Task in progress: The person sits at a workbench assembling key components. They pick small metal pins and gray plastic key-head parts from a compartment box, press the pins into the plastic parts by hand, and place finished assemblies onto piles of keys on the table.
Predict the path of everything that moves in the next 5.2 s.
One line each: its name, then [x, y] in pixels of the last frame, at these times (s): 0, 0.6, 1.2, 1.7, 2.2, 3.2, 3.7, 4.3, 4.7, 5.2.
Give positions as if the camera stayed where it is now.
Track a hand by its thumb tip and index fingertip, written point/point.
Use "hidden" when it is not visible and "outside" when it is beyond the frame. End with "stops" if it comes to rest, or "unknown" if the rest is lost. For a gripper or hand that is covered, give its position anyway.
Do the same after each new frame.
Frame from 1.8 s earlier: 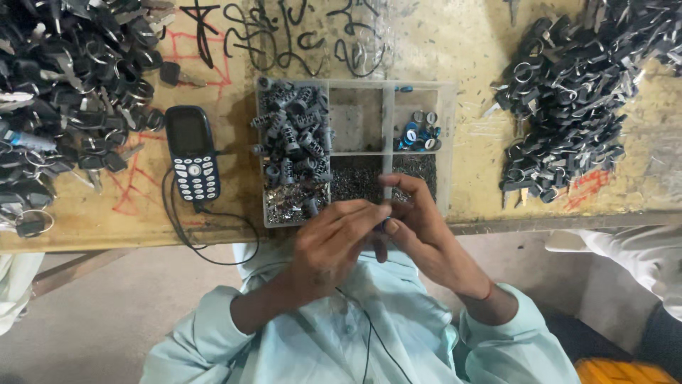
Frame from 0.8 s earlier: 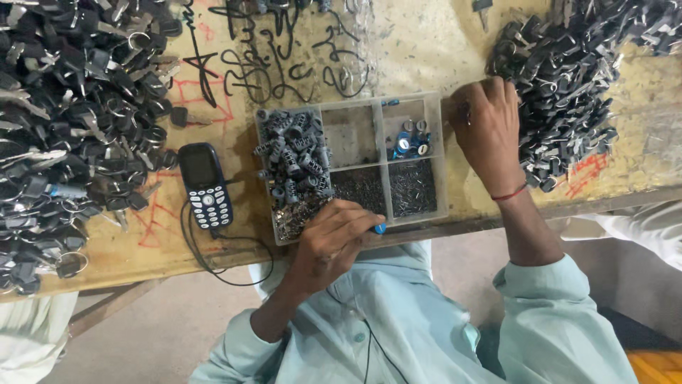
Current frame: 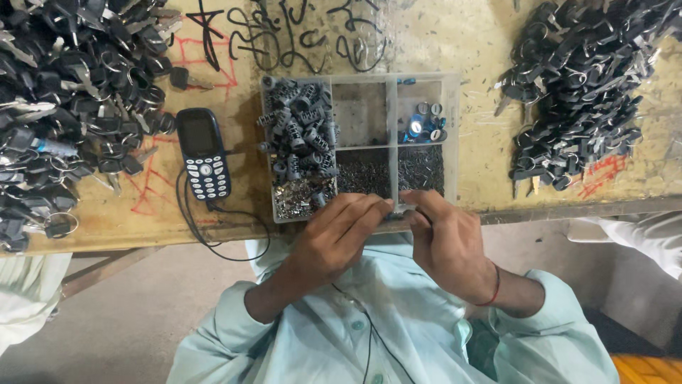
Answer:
gray lock cylinder with blue cap: [388, 217] [482, 122] [475, 127] stops
pair of black keys on a ring: [418, 214] [482, 138] [481, 152] stops
small metal plate with pin: hidden hidden hidden [351, 208] [385, 199] [368, 217] [380, 220] [386, 226] stops
left hand: [365, 228]/[383, 204] [337, 210]/[330, 193] [313, 214]/[310, 204] [342, 215]/[347, 202] [372, 211]/[378, 197] [364, 218]/[365, 212] [374, 223]/[373, 215] [376, 228]/[380, 220] [375, 225]/[376, 217] [374, 232]/[373, 223]
right hand: [413, 217]/[415, 198] [468, 152]/[482, 113] [376, 192]/[376, 182] [388, 189]/[383, 191] [395, 202]/[387, 203] [423, 188]/[426, 177] [431, 190]/[436, 181] [395, 231]/[398, 223] [392, 226]/[397, 217] [384, 230]/[390, 222]

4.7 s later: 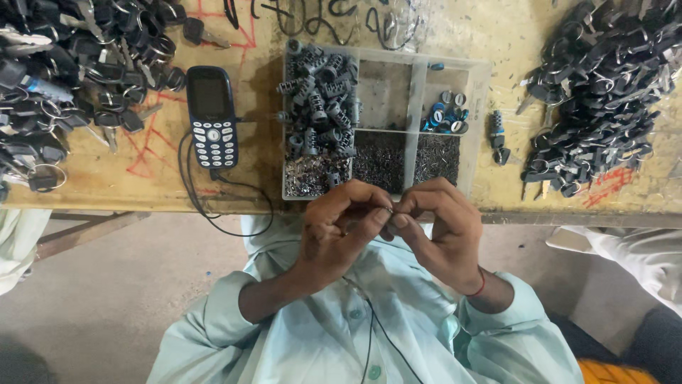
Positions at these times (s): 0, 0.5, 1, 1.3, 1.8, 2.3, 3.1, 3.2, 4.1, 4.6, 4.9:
gray slotted lock cylinder: [334, 179] [334, 179] [334, 179] [341, 176] [379, 211] [379, 213] [379, 219] [383, 220] [387, 220] [391, 226] [394, 230]
blue metal cap: hidden hidden hidden hidden hidden hidden [437, 118] [441, 117] [392, 223] [396, 229] [399, 234]
small metal plate with pin: [391, 212] [394, 217] [369, 245] [352, 236] [376, 220] [379, 218] hidden hidden hidden hidden hidden
left hand: [384, 214]/[384, 206] [382, 221]/[381, 212] [363, 254]/[365, 245] [348, 240]/[351, 236] [370, 229]/[370, 224] [376, 227]/[372, 221] [379, 229]/[380, 214] [380, 228]/[381, 215] [378, 239]/[382, 230] [389, 247]/[399, 228] [403, 246]/[409, 231]
right hand: [399, 217]/[405, 208] [390, 221]/[399, 213] [381, 251]/[382, 241] [358, 200]/[355, 176] [393, 220]/[381, 199] [404, 210]/[385, 202] [442, 131]/[447, 125] [444, 119]/[451, 111] [399, 227]/[405, 206] [397, 249]/[398, 207] [409, 257]/[390, 248]

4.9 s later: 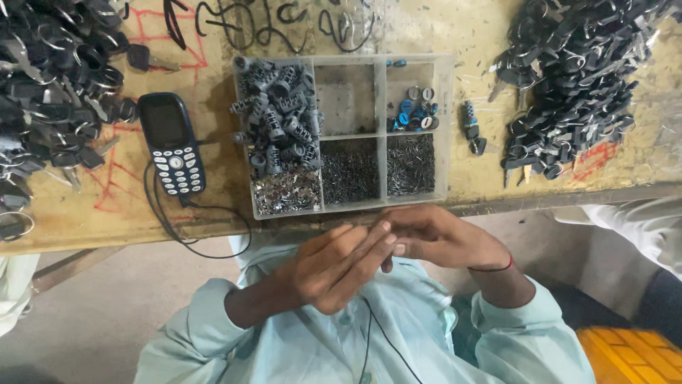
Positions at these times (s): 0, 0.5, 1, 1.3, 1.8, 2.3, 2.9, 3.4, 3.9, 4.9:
gray lock cylinder with blue cap: [469, 114] [469, 114] [416, 204] [398, 222] [454, 167] [418, 194] [379, 199] [378, 180] [387, 187] [364, 198]
pair of black keys on a ring: [476, 141] [476, 141] [454, 182] [398, 196] [454, 205] [428, 218] [396, 225] [402, 212] [412, 207] [395, 223]
gray slotted lock cylinder: [370, 236] [373, 245] [373, 228] [374, 226] [375, 238] [377, 234] [376, 238] [376, 227] [367, 217] [378, 235]
blue metal cap: [381, 234] [385, 244] [383, 227] [384, 224] [386, 236] [387, 234] [385, 239] [386, 226] [385, 216] [387, 234]
left hand: [384, 247]/[388, 232] [375, 249]/[381, 228] [377, 226]/[376, 210] [378, 225]/[375, 209] [387, 237]/[377, 221] [380, 234]/[374, 225] [368, 240]/[370, 230] [378, 230]/[373, 216] [380, 230]/[373, 198] [383, 243]/[388, 223]
right hand: [395, 255]/[376, 248] [443, 199]/[440, 166] [460, 183]/[480, 160] [414, 214]/[428, 183] [433, 223]/[473, 204] [420, 238]/[465, 221] [398, 233]/[418, 232] [379, 253]/[431, 219] [413, 224]/[443, 205] [412, 223]/[413, 220]

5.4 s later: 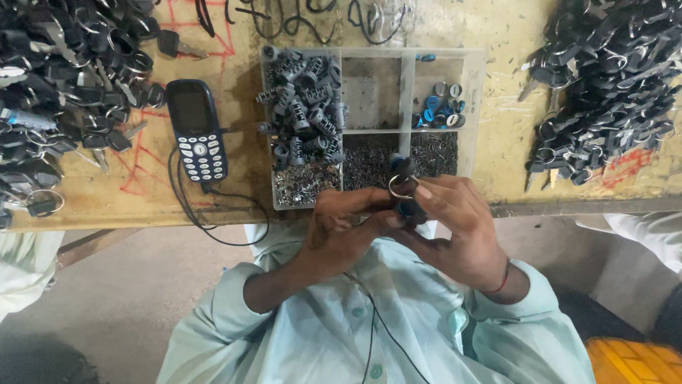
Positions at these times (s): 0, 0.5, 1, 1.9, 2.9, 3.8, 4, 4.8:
gray lock cylinder with blue cap: [397, 160] [378, 188] hidden hidden hidden hidden hidden hidden
pair of black keys on a ring: [405, 187] [415, 236] hidden hidden hidden hidden hidden hidden
gray slotted lock cylinder: [403, 212] [438, 276] hidden hidden hidden hidden hidden hidden
blue metal cap: [405, 208] [435, 265] hidden hidden hidden hidden hidden hidden
small metal plate with pin: hidden hidden hidden [334, 185] [400, 183] [382, 197] [386, 203] [399, 211]
left hand: [398, 220]/[404, 202] [383, 232]/[384, 230] [325, 198]/[327, 182] [325, 199]/[323, 186] [385, 192]/[390, 177] [380, 200]/[379, 191] [381, 205]/[380, 196] [389, 221]/[392, 208]
right hand: [392, 232]/[420, 185] [437, 285]/[422, 221] [389, 187]/[393, 174] [397, 164]/[400, 160] [404, 184]/[401, 180] [433, 175]/[439, 167] [443, 173]/[447, 162] [405, 218]/[411, 208]

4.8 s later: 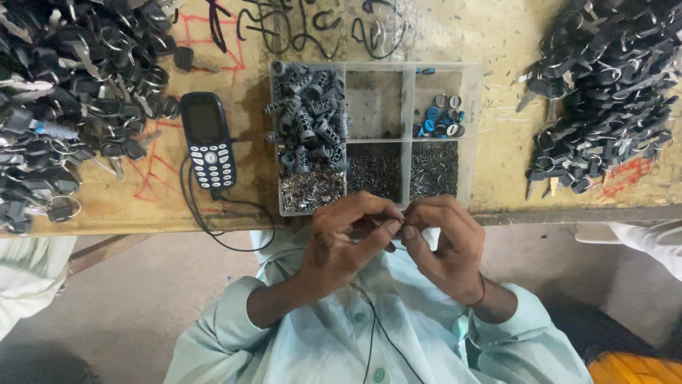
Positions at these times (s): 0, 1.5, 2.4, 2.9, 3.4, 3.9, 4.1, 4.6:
small metal plate with pin: [402, 220] [391, 244] [403, 238] [404, 240] [399, 241] [400, 238] [404, 236] [406, 237]
handful of gray lock cylinders: [312, 144] [299, 138] [339, 115] [327, 104] stops
left hand: [392, 229]/[395, 217] [382, 248]/[387, 240] [395, 243]/[400, 235] [396, 248]/[402, 239] [390, 248]/[398, 238] [392, 245]/[399, 235] stops
right hand: [408, 227]/[414, 216] [288, 157]/[268, 96] [330, 84]/[322, 74] [359, 167]/[341, 147] [362, 164]/[352, 142] [328, 165]/[320, 144] [359, 133]/[360, 111] [354, 135]/[348, 116]

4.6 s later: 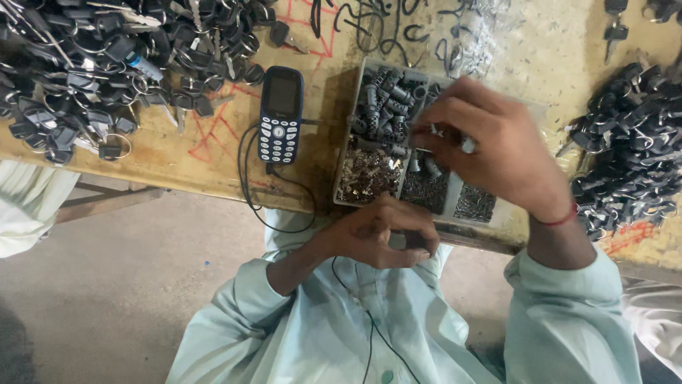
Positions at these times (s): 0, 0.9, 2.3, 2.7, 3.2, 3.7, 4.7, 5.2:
small metal plate with pin: [432, 254] [425, 255] [424, 294] [430, 311] [436, 319] [435, 311] [432, 313] [416, 257]
left hand: [421, 258]/[428, 251] [417, 259]/[423, 250] [417, 296]/[422, 291] [423, 315]/[426, 311] [426, 322]/[434, 320] [426, 315]/[429, 311] [423, 316]/[426, 313] [406, 258]/[413, 253]
right hand: [413, 147]/[414, 129] [398, 159]/[411, 145] [411, 159]/[414, 140] [390, 204]/[368, 161] [376, 209]/[347, 174] [402, 199]/[386, 168] [392, 203]/[361, 164] [433, 190]/[438, 176]

